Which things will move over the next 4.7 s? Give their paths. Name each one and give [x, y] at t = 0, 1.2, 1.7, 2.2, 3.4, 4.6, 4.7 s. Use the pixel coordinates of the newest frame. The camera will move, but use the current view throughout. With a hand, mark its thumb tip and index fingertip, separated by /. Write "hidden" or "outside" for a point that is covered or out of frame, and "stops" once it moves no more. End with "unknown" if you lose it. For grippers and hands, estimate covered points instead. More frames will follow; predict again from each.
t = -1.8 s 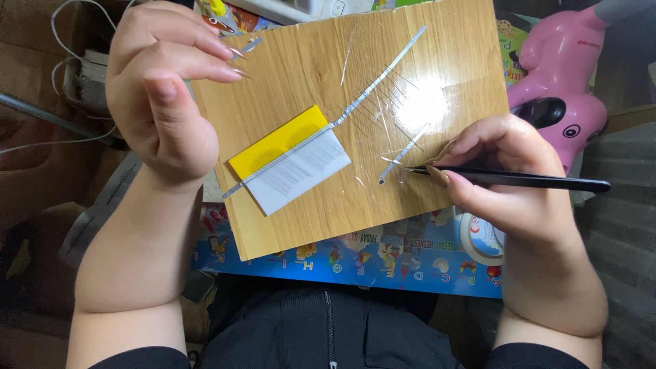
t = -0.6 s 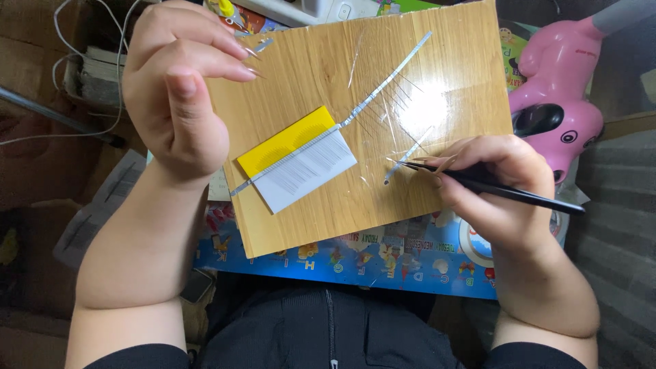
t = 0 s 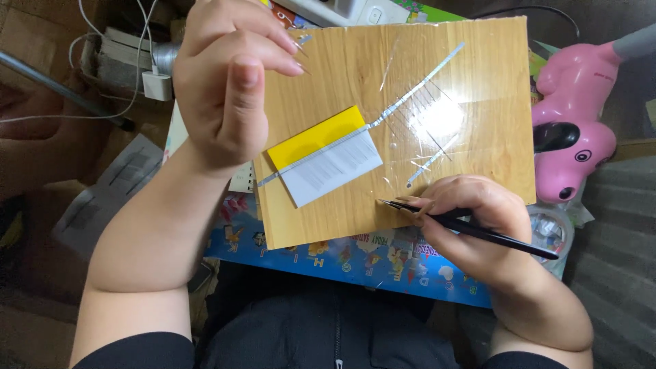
black tweezers: [472, 230] [548, 121] [535, 114] [573, 173] [530, 191] [523, 191] [523, 191]
right hand: [416, 215]/[431, 214] [494, 97]/[520, 98] [478, 95]/[516, 81] [506, 143]/[566, 119] [465, 179]/[497, 150] [459, 182]/[489, 159] [458, 183]/[489, 160]

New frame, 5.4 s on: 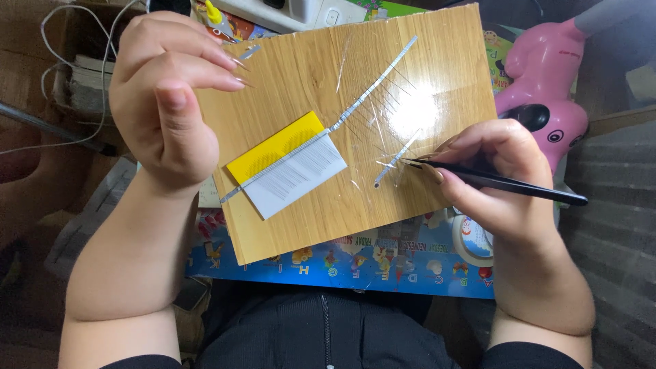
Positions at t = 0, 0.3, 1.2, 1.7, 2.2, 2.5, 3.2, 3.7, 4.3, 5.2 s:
black tweezers: [496, 180] [497, 177] [495, 178] [502, 189] [482, 227] [454, 220] [469, 215] [523, 207] [498, 108] [498, 179]
right hand: [432, 174]/[456, 150] [434, 172]/[461, 149] [437, 171]/[466, 153] [448, 190]/[481, 177] [418, 221]/[449, 210] [397, 218]/[413, 203] [405, 220]/[423, 204] [454, 204]/[488, 183] [448, 87]/[474, 76] [440, 166]/[465, 140]

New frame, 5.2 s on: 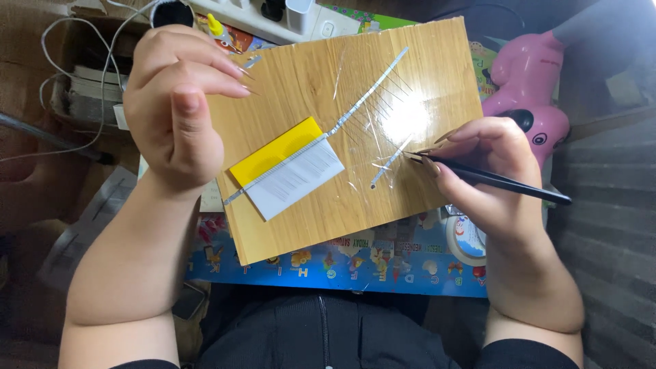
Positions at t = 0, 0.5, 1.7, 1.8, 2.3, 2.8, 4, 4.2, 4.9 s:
black tweezers: [488, 177] [495, 169] [477, 178] [476, 178] [472, 183] [472, 185] [481, 181] [482, 181] [471, 188]
right hand: [433, 167]/[456, 142] [437, 159]/[468, 139] [422, 175]/[446, 154] [420, 176]/[446, 155] [417, 180]/[439, 160] [416, 180]/[438, 161] [424, 178]/[446, 160] [425, 178]/[447, 160] [416, 183]/[435, 166]

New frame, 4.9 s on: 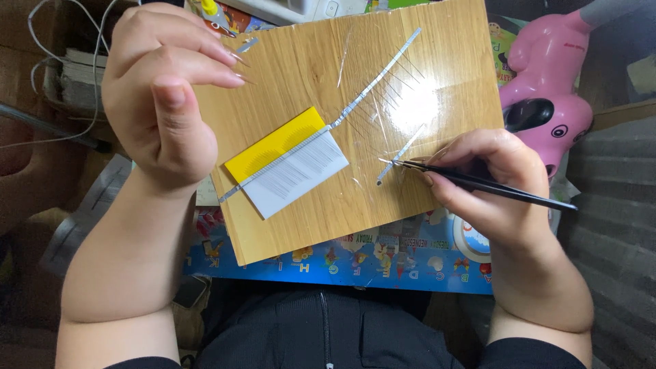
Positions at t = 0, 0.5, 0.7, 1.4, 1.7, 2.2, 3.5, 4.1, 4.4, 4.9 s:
black tweezers: [486, 186] [503, 177] [500, 189] [451, 224] [459, 221] [496, 208] [539, 189] [490, 185] [475, 191] [521, 173]
left hand: [164, 92]/[233, 84] [163, 91]/[233, 84] [165, 91]/[234, 84] [164, 88]/[236, 87] [167, 91]/[236, 86] [163, 88]/[237, 87] [304, 202]/[309, 135] [237, 188]/[295, 121] [245, 203]/[299, 133] [245, 205]/[298, 143]
right hand: [426, 179]/[447, 161] [441, 170]/[469, 156] [437, 184]/[466, 171] [390, 215]/[408, 208] [399, 216]/[416, 207] [431, 210]/[448, 197] [433, 160]/[478, 144] [429, 175]/[453, 146] [416, 180]/[435, 155] [460, 143]/[486, 130]

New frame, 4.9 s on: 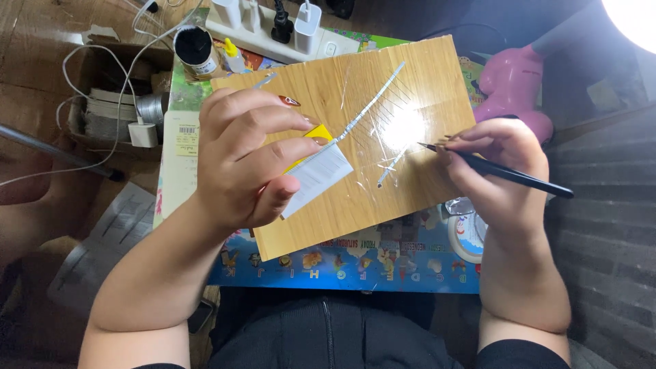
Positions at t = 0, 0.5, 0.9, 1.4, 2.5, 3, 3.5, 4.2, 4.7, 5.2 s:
black tweezers: [496, 170] [507, 170] outside outside [371, 349] [376, 355] [370, 335] [361, 305] [364, 309] [364, 312]
left hand: [288, 185]/[318, 147] [311, 180]/[321, 142] outside/[415, 321] [344, 322]/[341, 310] [347, 282]/[363, 268] [328, 305]/[345, 288] [344, 295]/[353, 277] [346, 317]/[345, 293] [349, 305]/[349, 279] [349, 304]/[355, 273]
right hand: [445, 150]/[464, 138] [451, 152]/[485, 136] [418, 363]/[436, 345] outside/[363, 364] outside/[346, 367] [346, 361]/[343, 361] [334, 329]/[344, 321] [333, 316]/[331, 306] [335, 315]/[333, 307] [337, 319]/[333, 311]

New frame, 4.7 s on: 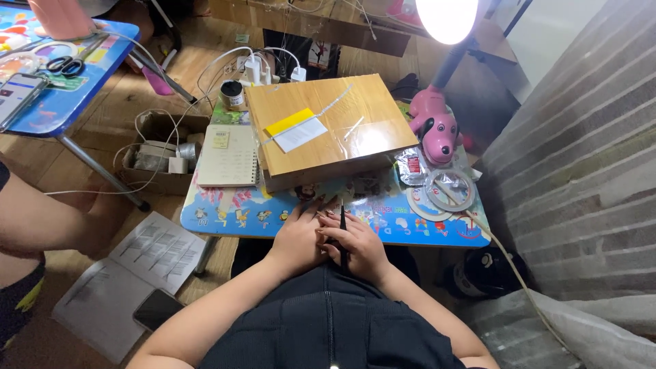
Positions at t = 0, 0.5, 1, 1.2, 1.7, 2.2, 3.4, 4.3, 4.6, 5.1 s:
black tweezers: [343, 233] [343, 234] [343, 234] [343, 233] [343, 236] [344, 237] [364, 280] [435, 196] [455, 173] [431, 172]
left hand: [333, 241]/[332, 224] [334, 246]/[336, 219] [336, 246]/[337, 218] [335, 245]/[337, 217] [336, 243]/[337, 217] [341, 239]/[340, 215] [303, 297]/[321, 272] [231, 245]/[258, 251] [220, 151]/[236, 151] [262, 54]/[256, 52]
right hand: [323, 244]/[320, 231] [324, 245]/[319, 232] [325, 246]/[320, 234] [326, 246]/[320, 234] [325, 246]/[320, 234] [324, 245]/[319, 235] [373, 285]/[344, 292] [440, 169]/[447, 145] [433, 164]/[458, 145] [405, 177]/[428, 155]

